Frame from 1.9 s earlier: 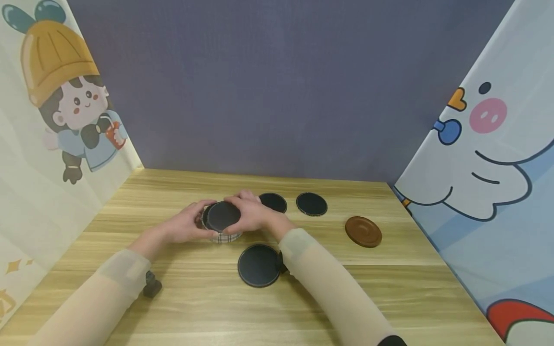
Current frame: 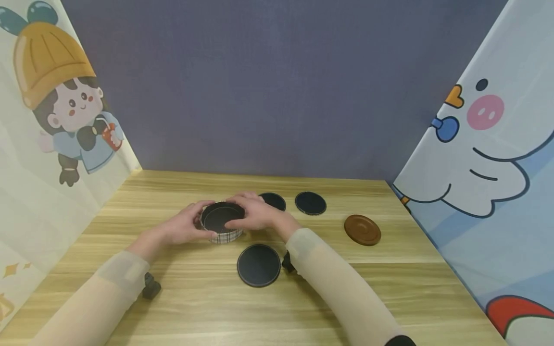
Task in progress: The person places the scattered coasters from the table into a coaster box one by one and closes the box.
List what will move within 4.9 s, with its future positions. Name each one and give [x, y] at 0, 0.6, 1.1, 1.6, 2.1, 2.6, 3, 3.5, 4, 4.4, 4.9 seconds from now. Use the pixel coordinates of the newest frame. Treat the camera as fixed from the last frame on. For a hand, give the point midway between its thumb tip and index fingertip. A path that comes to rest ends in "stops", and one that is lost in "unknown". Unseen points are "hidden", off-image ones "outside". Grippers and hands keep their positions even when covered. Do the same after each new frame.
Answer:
right hand: [226, 214] [261, 215] [289, 213] [313, 204] [320, 201] [311, 200] [310, 200] [308, 202] [308, 202] [307, 203] [307, 211]

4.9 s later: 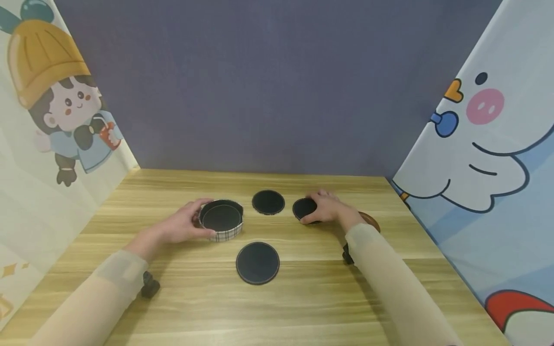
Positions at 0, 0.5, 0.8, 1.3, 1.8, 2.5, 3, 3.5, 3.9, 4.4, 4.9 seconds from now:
round black coaster: [306, 210] [305, 223] [305, 231] [305, 238] [306, 241] [306, 240] [306, 239] [302, 234] [296, 230] [286, 228] [277, 225]
right hand: [306, 208] [304, 224] [304, 232] [303, 240] [304, 242] [306, 243] [306, 241] [301, 236] [296, 232] [285, 228] [276, 225]

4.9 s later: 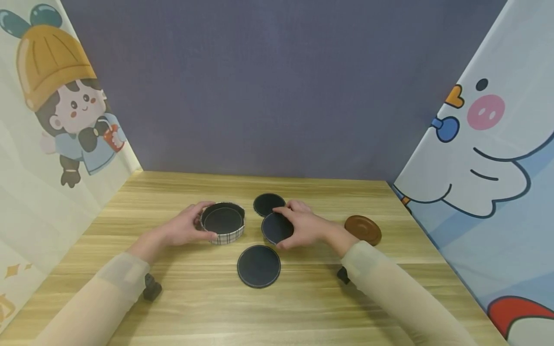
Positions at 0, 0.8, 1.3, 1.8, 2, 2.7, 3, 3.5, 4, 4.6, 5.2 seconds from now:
round black coaster: [278, 228] [260, 221] [245, 217] [232, 216] [228, 216] [221, 216] [220, 216] [220, 217] stops
right hand: [277, 228] [258, 220] [244, 217] [231, 215] [227, 215] [220, 216] [219, 218] [218, 220] [220, 219] [240, 211] [266, 210]

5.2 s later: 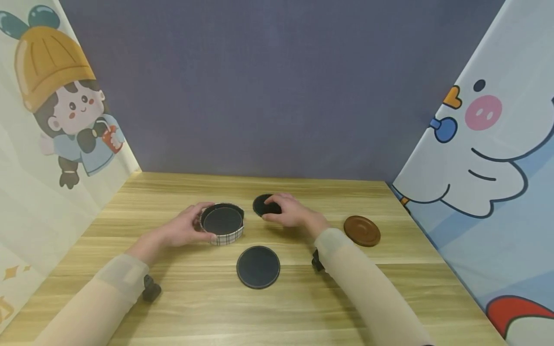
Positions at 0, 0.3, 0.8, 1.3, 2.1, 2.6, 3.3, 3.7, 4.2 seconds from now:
round black coaster: [267, 206] [267, 206] [267, 206] [267, 204] [271, 209] [280, 219] [282, 219] [286, 221] [292, 234]
right hand: [265, 211] [274, 210] [274, 208] [267, 204] [270, 208] [277, 218] [279, 220] [281, 224] [288, 234]

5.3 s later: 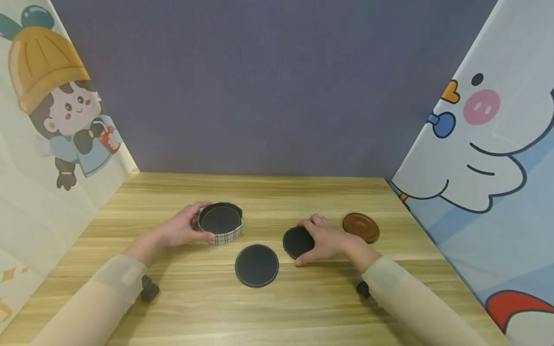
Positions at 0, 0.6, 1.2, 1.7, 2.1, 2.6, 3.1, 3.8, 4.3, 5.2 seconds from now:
round black coaster: [299, 242] [300, 243] [302, 241] [299, 233] [294, 228] [287, 224] [277, 221] [261, 219] [252, 217] [236, 216]
right hand: [299, 244] [301, 246] [303, 243] [301, 233] [294, 228] [287, 223] [277, 221] [262, 219] [252, 217] [235, 216]

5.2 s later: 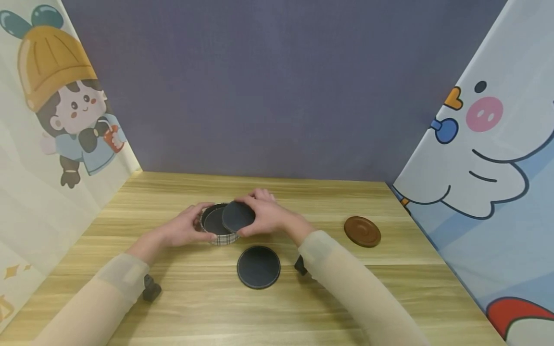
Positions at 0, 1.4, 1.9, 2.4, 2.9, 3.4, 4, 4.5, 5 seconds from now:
round black coaster: [239, 217] [221, 219] stops
right hand: [237, 217] [220, 221] [218, 221] [224, 220] [242, 234] [259, 257] [259, 266] [255, 271] [262, 266]

